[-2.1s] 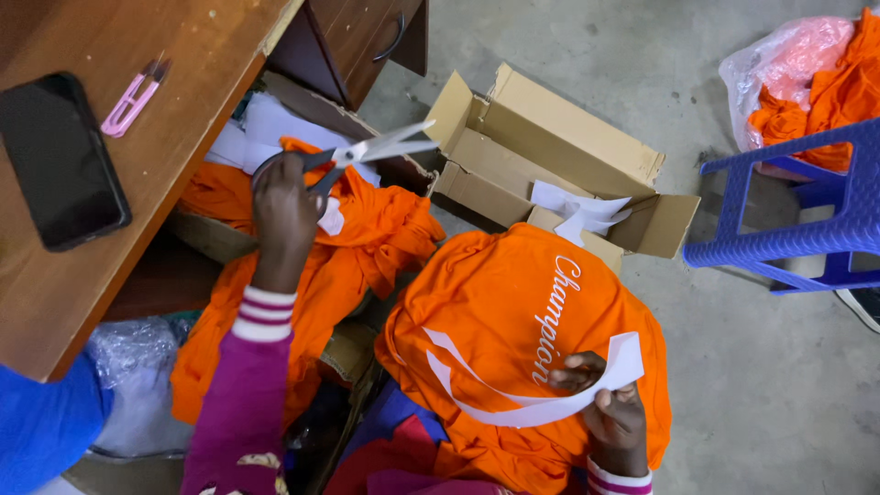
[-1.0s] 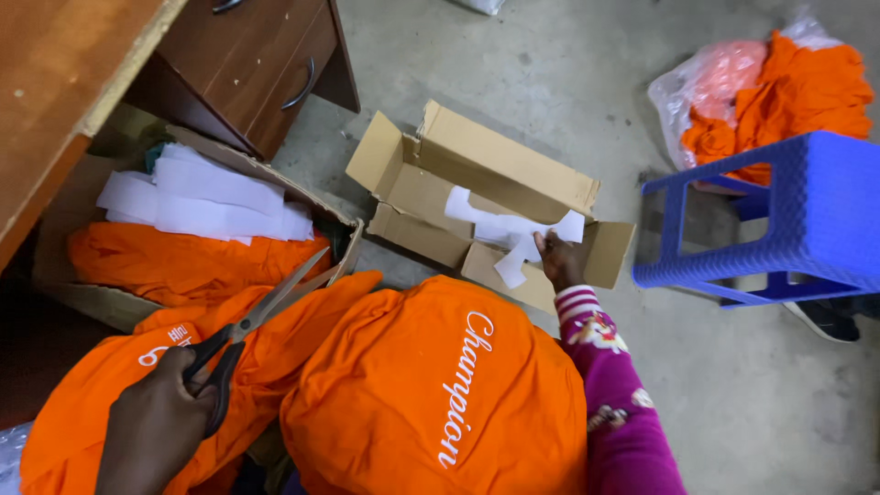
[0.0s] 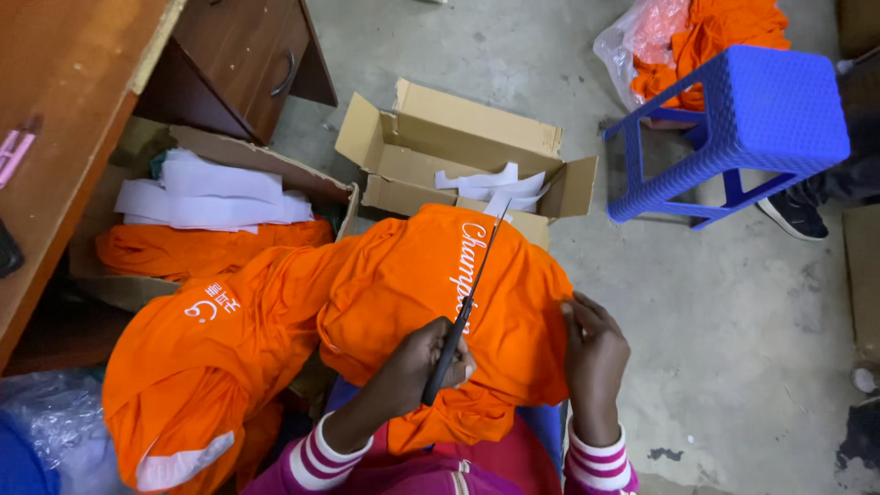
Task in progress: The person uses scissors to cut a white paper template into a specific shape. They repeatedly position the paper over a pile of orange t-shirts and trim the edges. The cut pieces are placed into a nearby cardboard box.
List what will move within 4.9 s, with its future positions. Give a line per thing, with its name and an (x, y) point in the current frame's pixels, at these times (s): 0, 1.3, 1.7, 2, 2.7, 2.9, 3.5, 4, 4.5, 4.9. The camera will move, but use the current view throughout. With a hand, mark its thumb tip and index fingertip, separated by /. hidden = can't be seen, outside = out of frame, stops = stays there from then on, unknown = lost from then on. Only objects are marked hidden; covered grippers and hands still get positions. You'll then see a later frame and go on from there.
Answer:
black-handled scissors: (466, 305) (524, 387) (492, 366) (347, 242) (323, 253) (418, 303) (261, 204) (258, 283) (238, 276) (300, 191)
orange Champion t-shirt: (447, 296) (452, 293) (450, 301) (460, 289) (405, 358) (381, 364) (457, 240) (438, 238) (421, 342) (389, 329)
white embroidered backing sheet: hidden hidden hidden (466, 339) (466, 279) (468, 271) (425, 302) (430, 305) (414, 294) (447, 279)
left hand: (473, 373)/(459, 363) (494, 465)/(473, 445) (470, 442)/(448, 417) (414, 316)/(395, 295) (360, 278)/(339, 275) (433, 322)/(420, 308) (314, 270)/(325, 259) (303, 330)/(312, 326) (329, 282)/(311, 267) (367, 235)/(338, 222)
right hand: (565, 318)/(567, 308) (562, 324)/(533, 375) (549, 328)/(565, 367) (564, 341)/(589, 362) (539, 306)/(536, 334) (538, 297)/(531, 316) (506, 354)/(514, 331) (551, 334)/(571, 311) (510, 344)/(503, 346) (513, 356)/(502, 331)

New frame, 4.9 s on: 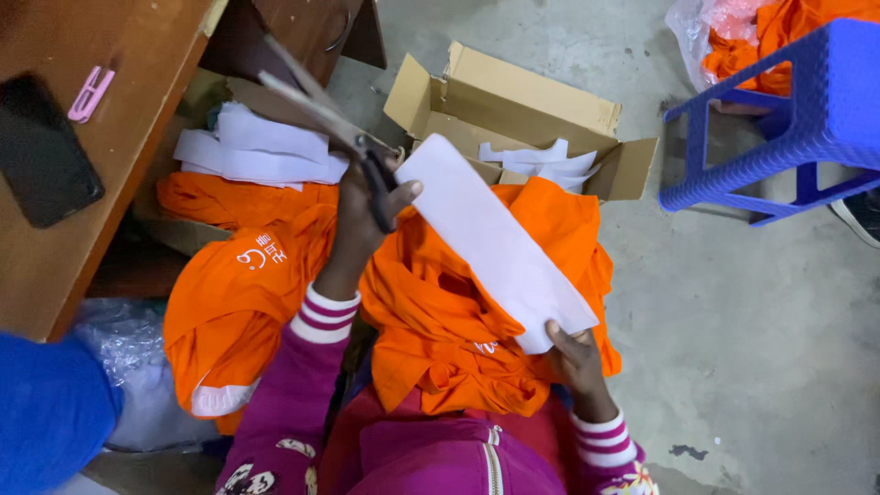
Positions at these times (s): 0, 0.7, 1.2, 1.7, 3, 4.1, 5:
black-handled scissors: (357, 142) (425, 166) (423, 244) (408, 393) (451, 264) (433, 131) (404, 116)
orange Champion t-shirt: (433, 289) (450, 284) (463, 246) (435, 249) (415, 249) (404, 268) (409, 251)
white embroidered backing sheet: (495, 245) (519, 251) (524, 234) (506, 227) (491, 237) (447, 260) (459, 258)
straight white paper strip: hidden hidden hidden hidden hidden (489, 239) (479, 209)
left hand: (419, 192)/(392, 177) (479, 225)/(472, 211) (440, 303)/(436, 298) (375, 463)/(356, 455) (453, 328)/(448, 348) (453, 196)/(429, 196) (435, 160)/(430, 158)
right hand: (553, 329)/(544, 304) (511, 362)/(521, 399) (513, 320)/(499, 320) (487, 313)/(490, 305) (484, 340)/(457, 336) (489, 330)/(468, 306) (519, 263)/(510, 258)

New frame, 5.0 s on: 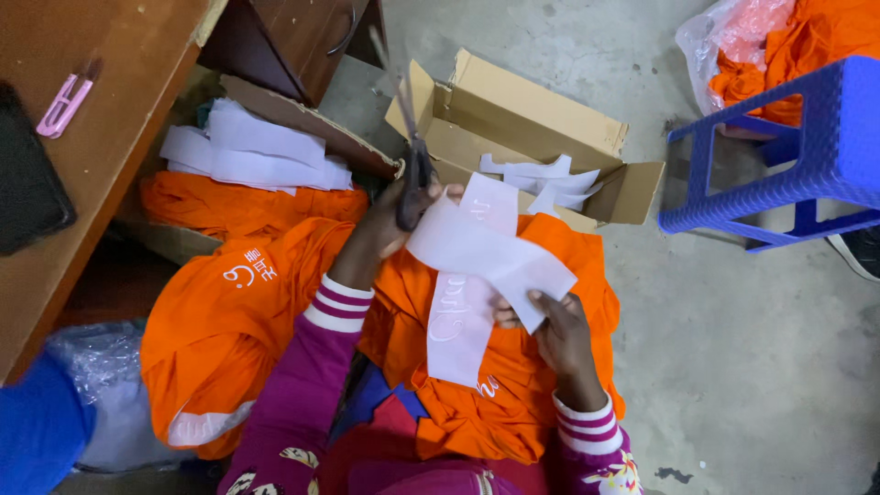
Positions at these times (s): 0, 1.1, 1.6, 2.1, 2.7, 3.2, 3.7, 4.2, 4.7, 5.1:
black-handled scissors: (415, 144) (260, 190) (497, 150) (428, 145) (351, 289) (444, 318) (418, 403) (404, 406) (423, 388) (412, 382)
orange Champion t-shirt: (406, 296) (406, 296) (406, 296) (456, 309) (432, 266) (411, 278) (424, 290) (427, 295) (417, 305) (422, 307)
white embroidered backing sheet: (465, 296) (472, 272) (492, 305) (519, 279) (469, 303) (522, 308) (536, 307) (534, 310) (525, 322) (521, 321)
straight white paper strip: (492, 256) (284, 174) (298, 191) stops
left hand: (446, 193)/(440, 190) (284, 195)/(243, 183) (481, 205)/(480, 203) (463, 233)/(449, 206) (393, 340)/(373, 332) (434, 386)/(418, 363) (385, 459)/(382, 446) (373, 467)/(370, 450) (397, 438)/(401, 406) (367, 427)/(371, 412)
right hand: (528, 306)/(518, 299) (482, 371)/(464, 347) (533, 411)/(510, 394) (600, 370)/(575, 359) (577, 292)/(561, 261) (430, 380)/(425, 354) (515, 343)/(508, 349) (526, 351)/(513, 336) (478, 391)/(467, 379) (480, 406)/(487, 362)

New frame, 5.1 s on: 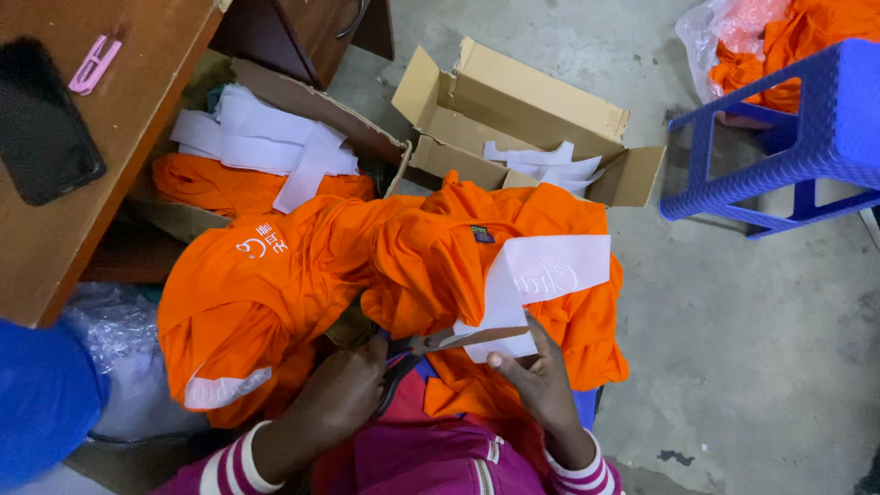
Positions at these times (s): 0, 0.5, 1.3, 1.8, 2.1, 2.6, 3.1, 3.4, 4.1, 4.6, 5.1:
black-handled scissors: (424, 344) (427, 355) (434, 360) (447, 359) (457, 353) (463, 349) (461, 356) (467, 354) (458, 361) (518, 252) (121, 226)
orange Champion t-shirt: (433, 268) (444, 271) (454, 281) (453, 288) (456, 283) (450, 282) (449, 284) (449, 282) (446, 277) (432, 240) (305, 233)
white embroidered backing sheet: (529, 278) (526, 287) (521, 303) (529, 318) (526, 325) (515, 343) (523, 340) (518, 344) (457, 320) (503, 282) (180, 249)
forked white paper offcut: hidden hidden hidden hidden hidden hidden hidden hidden hidden (445, 351) (496, 299)
left hand: (380, 386)/(384, 371) (376, 402)/(379, 392) (407, 409)/(401, 400) (415, 408)/(410, 392) (424, 402)/(417, 386) (431, 385)/(425, 369) (426, 396)/(422, 385) (423, 393)/(425, 377) (419, 413)/(415, 398) (510, 275)/(488, 257) (148, 280)/(124, 257)
right hand: (490, 358)/(497, 319) (459, 372)/(471, 367) (453, 384)/(463, 402) (490, 365)/(514, 390) (481, 379)/(506, 402) (494, 385)/(499, 366) (505, 369)/(503, 366) (498, 379)/(500, 359) (486, 373)/(481, 366) (512, 347)/(508, 322) (561, 328)/(551, 319)

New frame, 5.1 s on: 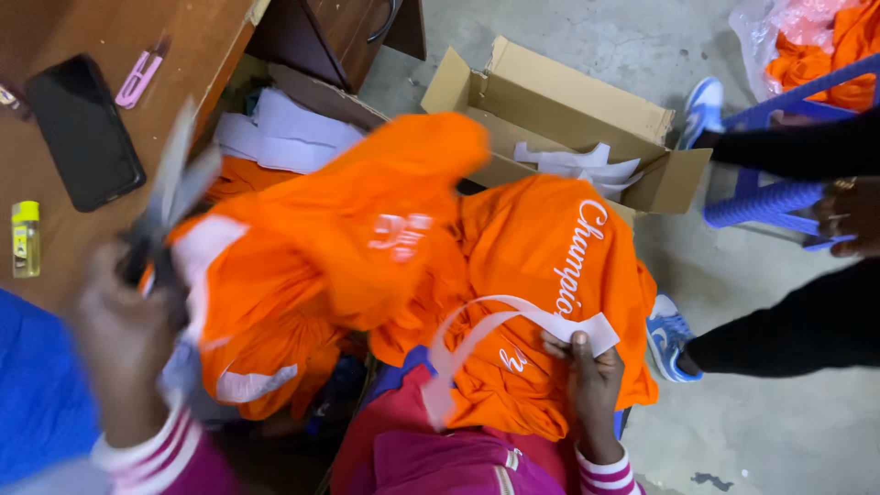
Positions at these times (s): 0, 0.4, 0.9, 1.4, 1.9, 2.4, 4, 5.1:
black-handled scissors: (154, 228) (187, 285) (375, 232) (432, 248) (519, 268) (381, 263) (352, 225) (424, 174)
orange Champion t-shirt: (330, 234) (269, 302) (244, 287) stops
white embroidered backing sheet: (204, 254) (185, 362) (174, 361) (162, 361) (149, 361) stops
forked white paper offcut: (516, 309) (555, 255) (580, 145) (560, 150) stops
orange Champion t-shirt: (543, 254) (543, 254) (543, 254) (543, 254) (551, 258) (513, 288) (473, 235) (504, 238)
left hand: (177, 280)/(156, 258) (175, 336)/(147, 336) (369, 281)/(358, 267) (437, 301)/(429, 294) (538, 334)/(519, 323) (442, 330)/(406, 333) (418, 278)/(411, 241) (446, 224)/(425, 212)
right hand: (582, 343)/(573, 333) (633, 303)/(631, 291) (595, 189)/(589, 172) (638, 218)/(625, 239) (542, 349)/(532, 353) (522, 366)/(501, 356) (491, 227)/(480, 203) (671, 281)/(661, 287)

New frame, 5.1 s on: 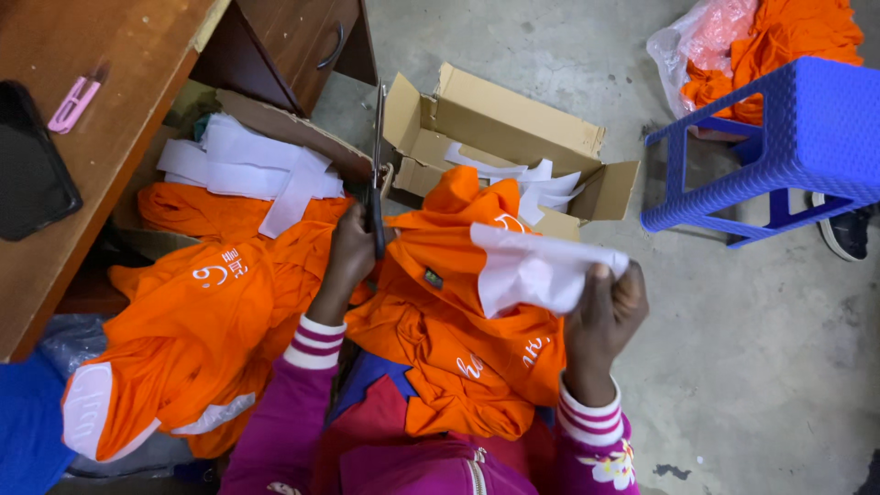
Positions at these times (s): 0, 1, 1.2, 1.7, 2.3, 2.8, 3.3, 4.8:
black-handled scissors: (375, 193) (434, 276) (441, 308) (467, 94) (396, 233) (358, 274) (403, 299) (436, 356)
orange Champion t-shirt: (454, 247) (405, 276) (410, 280) (436, 267) (471, 213) (413, 224) (408, 258) (434, 265)
white embroidered backing sheet: (539, 271) (500, 262) (514, 264) (511, 271) (517, 270) (458, 268) (490, 255) (515, 296)
left hand: (400, 239)/(380, 228) (466, 344)/(455, 352) (466, 365)/(456, 360) (490, 153)/(477, 148) (432, 305)/(432, 264) (402, 324)/(391, 289) (434, 362)/(420, 342) (415, 406)/(409, 400)
right hand: (606, 276)/(598, 282) (556, 314)/(551, 321) (564, 338)/(558, 338) (532, 371)/(525, 366) (612, 288)/(605, 296) (486, 313)/(504, 277) (483, 321)/(474, 339) (473, 369)/(476, 394)

